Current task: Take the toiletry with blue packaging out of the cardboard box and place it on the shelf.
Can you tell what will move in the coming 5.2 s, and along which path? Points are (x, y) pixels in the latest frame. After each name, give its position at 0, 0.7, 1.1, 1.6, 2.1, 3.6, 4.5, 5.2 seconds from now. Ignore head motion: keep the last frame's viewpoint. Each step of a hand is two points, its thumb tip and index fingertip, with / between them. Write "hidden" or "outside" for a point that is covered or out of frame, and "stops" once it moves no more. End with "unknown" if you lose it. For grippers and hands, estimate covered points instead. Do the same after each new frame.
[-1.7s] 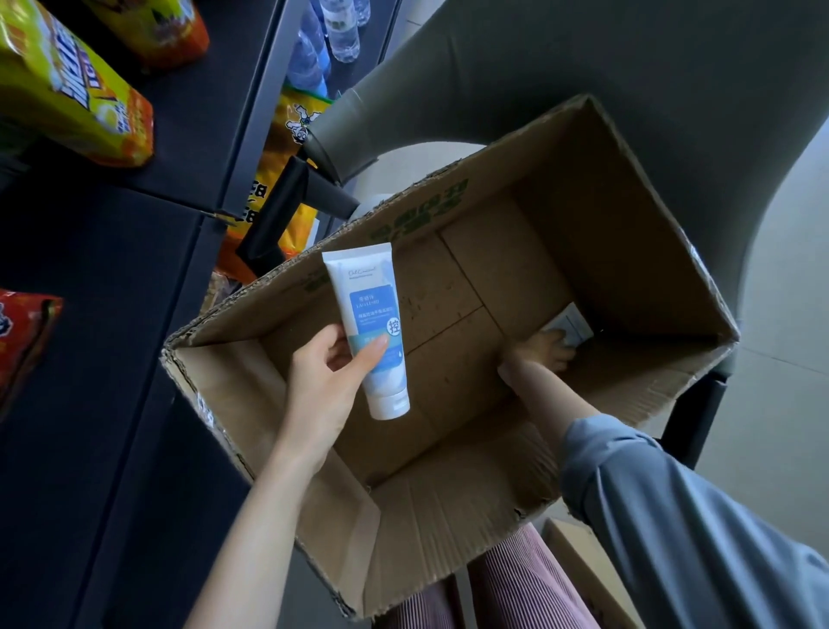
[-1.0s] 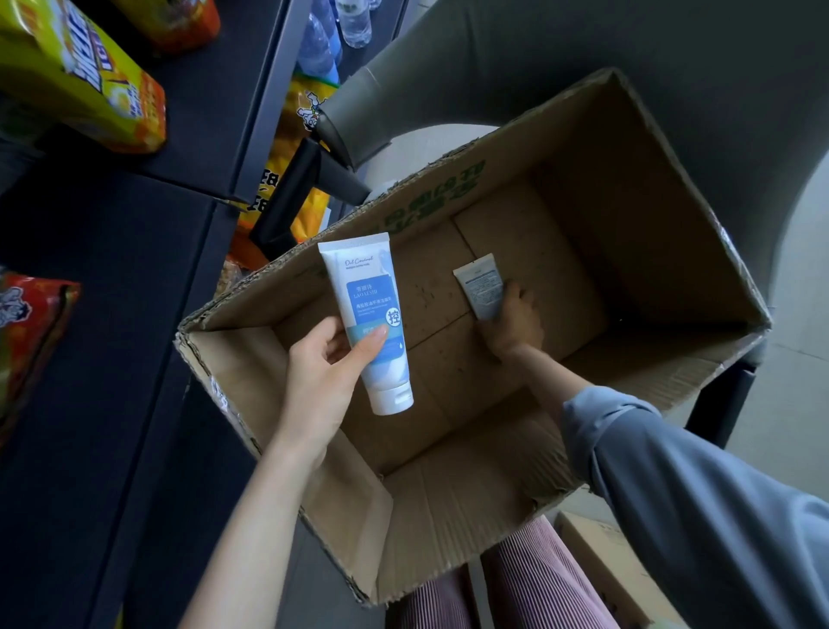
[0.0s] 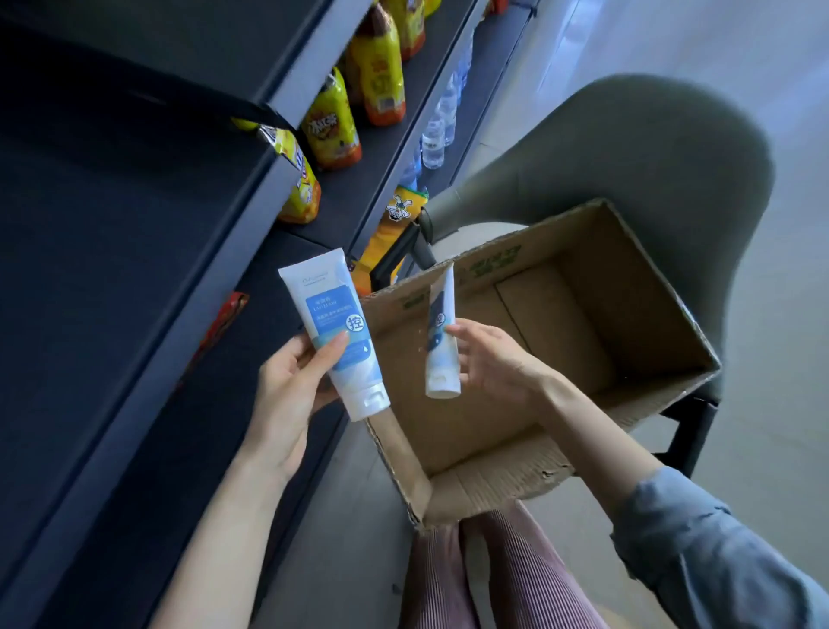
white and blue tube: (337, 335) outside hidden hidden hidden hidden hidden hidden
white and blue tube: (442, 333) (338, 344) hidden hidden hidden hidden hidden hidden
left hand: (343, 341)/(349, 328) outside unknown
right hand: (443, 326)/(429, 326) (334, 338)/(296, 323) unknown

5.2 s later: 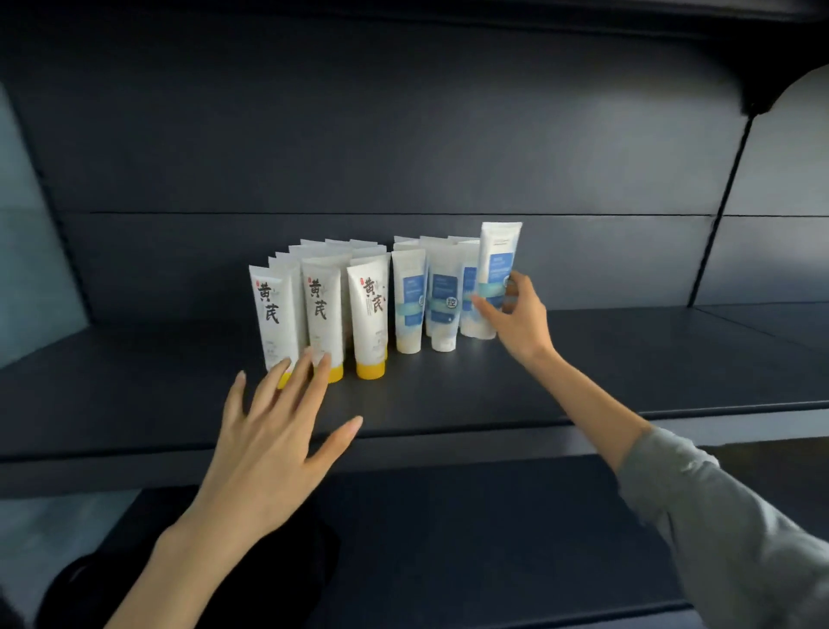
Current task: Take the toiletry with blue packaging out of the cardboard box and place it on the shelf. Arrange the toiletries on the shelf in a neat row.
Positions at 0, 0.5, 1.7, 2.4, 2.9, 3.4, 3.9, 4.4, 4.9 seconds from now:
white and blue tube: (494, 275) (487, 296) (475, 313) stops
white tube with yellow cap: hidden hidden hidden (307, 238) (308, 242) (299, 248) stops
left hand: (354, 416)/(320, 371) (303, 437)/(279, 363) (183, 251)/(163, 213) (281, 200)/(285, 202) (307, 241)/(311, 236) (298, 241)/(299, 240) stops
right hand: (473, 295)/(497, 274) (473, 313)/(495, 292) (430, 153)/(434, 146) (337, 188)/(340, 194) (336, 244)/(340, 246) (339, 246)/(342, 248) (341, 245)/(341, 246) (364, 243)/(369, 247) (377, 245)/(382, 248)

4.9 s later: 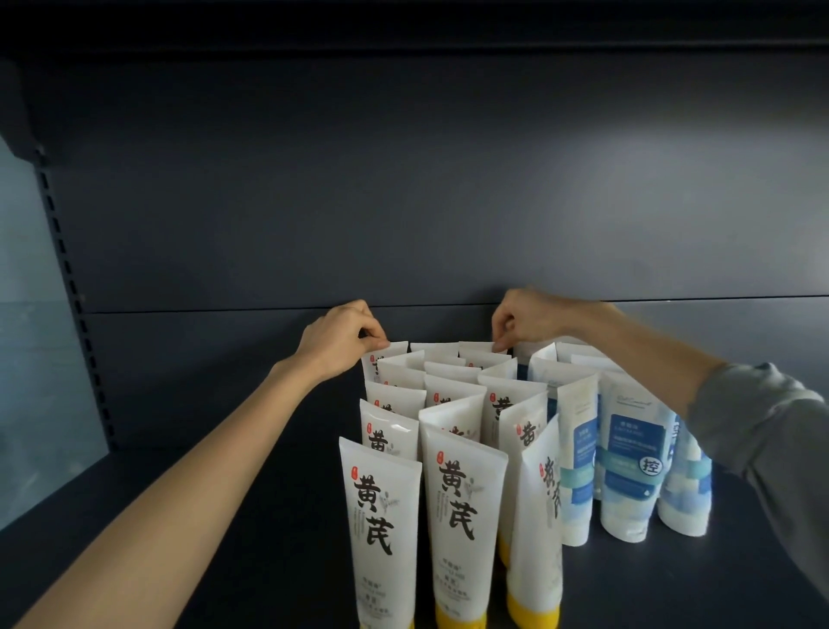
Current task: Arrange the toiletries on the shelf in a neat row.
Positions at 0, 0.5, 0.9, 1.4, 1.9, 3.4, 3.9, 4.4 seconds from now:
white tube with yellow cap: (402, 359) (402, 359) (402, 359) (402, 359) (395, 360) (376, 365) (371, 366) (368, 370)
left hand: (388, 338)/(387, 339) (391, 338)/(392, 339) (389, 339)/(387, 339) (394, 335)/(391, 335) (395, 355)/(381, 358) (391, 359)/(384, 360) (384, 360)/(384, 358) (395, 357)/(392, 352)
right hand: (489, 346)/(494, 348) (493, 346)/(495, 348) (488, 344)/(491, 347) (435, 342)/(441, 345) (439, 355)/(439, 358) (482, 359)/(491, 363) (490, 359)/(498, 361) (449, 351)/(457, 361)

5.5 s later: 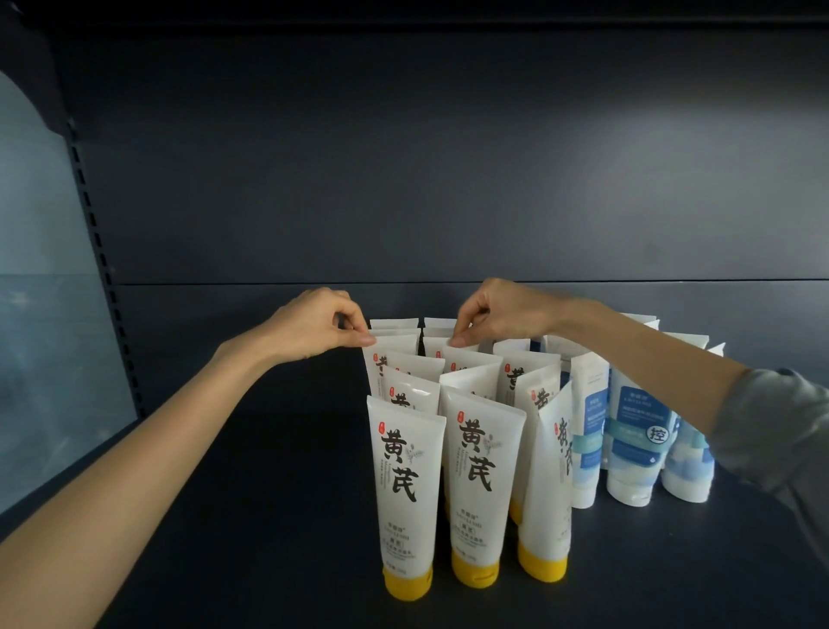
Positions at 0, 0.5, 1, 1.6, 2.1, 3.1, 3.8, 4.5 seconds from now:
white tube with yellow cap: (414, 366) (414, 366) (414, 366) (414, 366) (414, 368) (392, 364) (389, 368) (385, 372)
white tube with yellow cap: (470, 359) (470, 359) (470, 359) (470, 359) (466, 357) (453, 360) stops
left hand: (378, 342)/(370, 343) (385, 345)/(374, 343) (401, 348)/(393, 348) (402, 348)/(395, 346) (412, 364)/(407, 362) (390, 360)/(381, 359) (422, 356)/(420, 350) (435, 362)/(427, 361)
right hand: (447, 342)/(449, 347) (484, 328)/(483, 332) (508, 344)/(514, 343) (499, 342)/(506, 344) (457, 346)/(478, 356) (443, 355)/(448, 357) (502, 356)/(513, 362) (503, 357)/(508, 360)

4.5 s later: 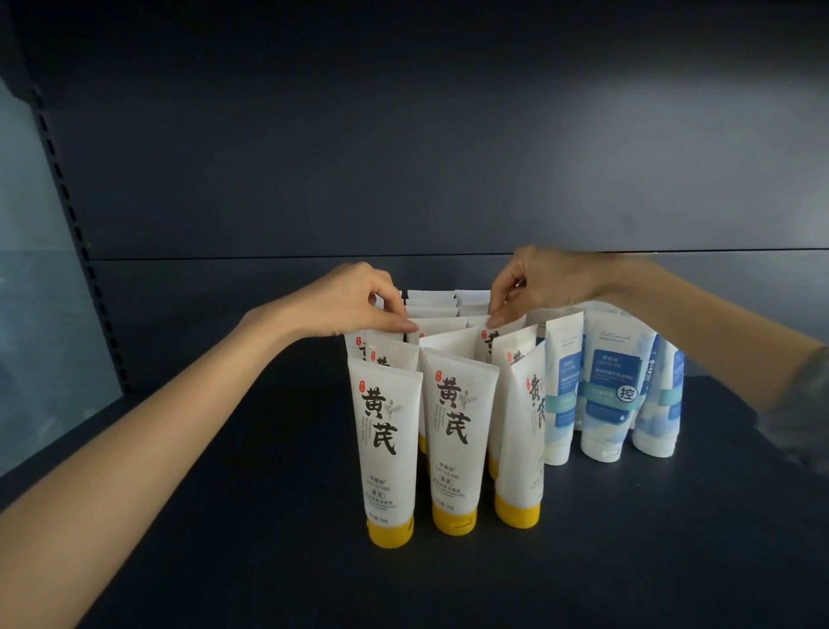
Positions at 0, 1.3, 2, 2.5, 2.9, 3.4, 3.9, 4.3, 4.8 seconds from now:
white tube with yellow cap: (386, 451) (386, 451) (386, 451) (386, 451) (386, 451) (382, 451) (379, 429) (382, 436) (375, 432)
white tube with yellow cap: (457, 441) (457, 441) (457, 441) (457, 441) (457, 441) (460, 440) (449, 425) stops
white tube with yellow cap: (391, 353) (378, 350) (374, 351) (374, 354) (372, 346) stops
white tube with yellow cap: (512, 348) (512, 348) (512, 348) (503, 347) (501, 349) (513, 368) stops
left hand: (417, 329)/(409, 329) (372, 342)/(366, 345) (382, 335)/(381, 330) (426, 339)/(419, 339) (416, 316)/(412, 311) (390, 363)/(391, 359) (373, 363)/(367, 363) (377, 373)/(374, 367) (371, 371)/(361, 369)
right hand: (482, 324)/(487, 326) (436, 342)/(458, 341) (466, 327)/(469, 335) (494, 342)/(507, 344) (487, 338)/(487, 339) (448, 361)/(454, 371) (431, 352)/(448, 357) (436, 354)/(444, 358) (527, 358)/(511, 360)

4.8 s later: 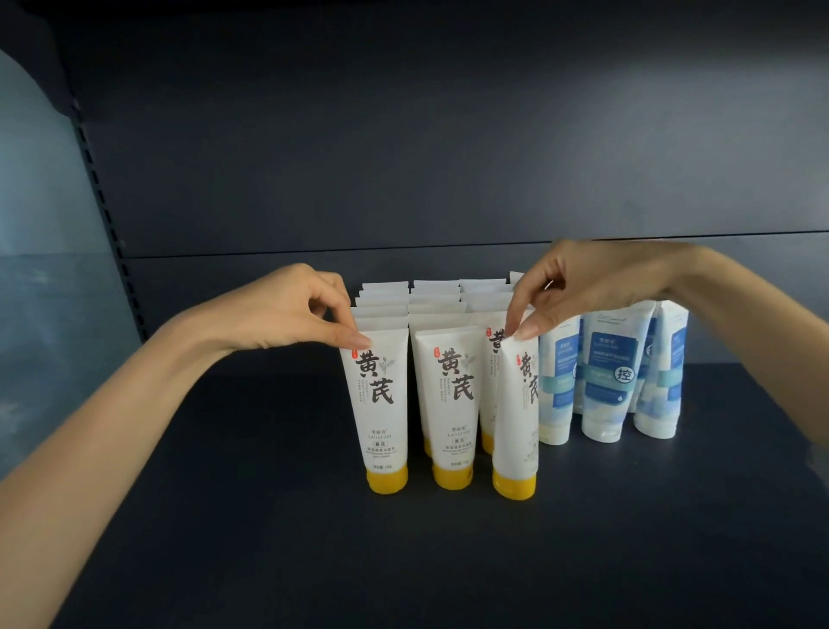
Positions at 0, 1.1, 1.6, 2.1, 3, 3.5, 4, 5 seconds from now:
white tube with yellow cap: (492, 337) (492, 337) (495, 318) (494, 319) (504, 325) stops
left hand: (371, 349)/(363, 348) (446, 301)/(438, 314) (428, 322)/(421, 325) (426, 321)/(424, 320) (437, 282)/(434, 299) (531, 257)/(524, 263) (529, 275)/(519, 277) (519, 277)/(503, 280)
right hand: (514, 334)/(503, 338) (528, 314)/(517, 326) (494, 318)/(510, 324) (498, 318)/(512, 326) (550, 230)/(550, 242) (571, 263)/(573, 262) (576, 279)/(576, 278) (611, 266)/(616, 270)

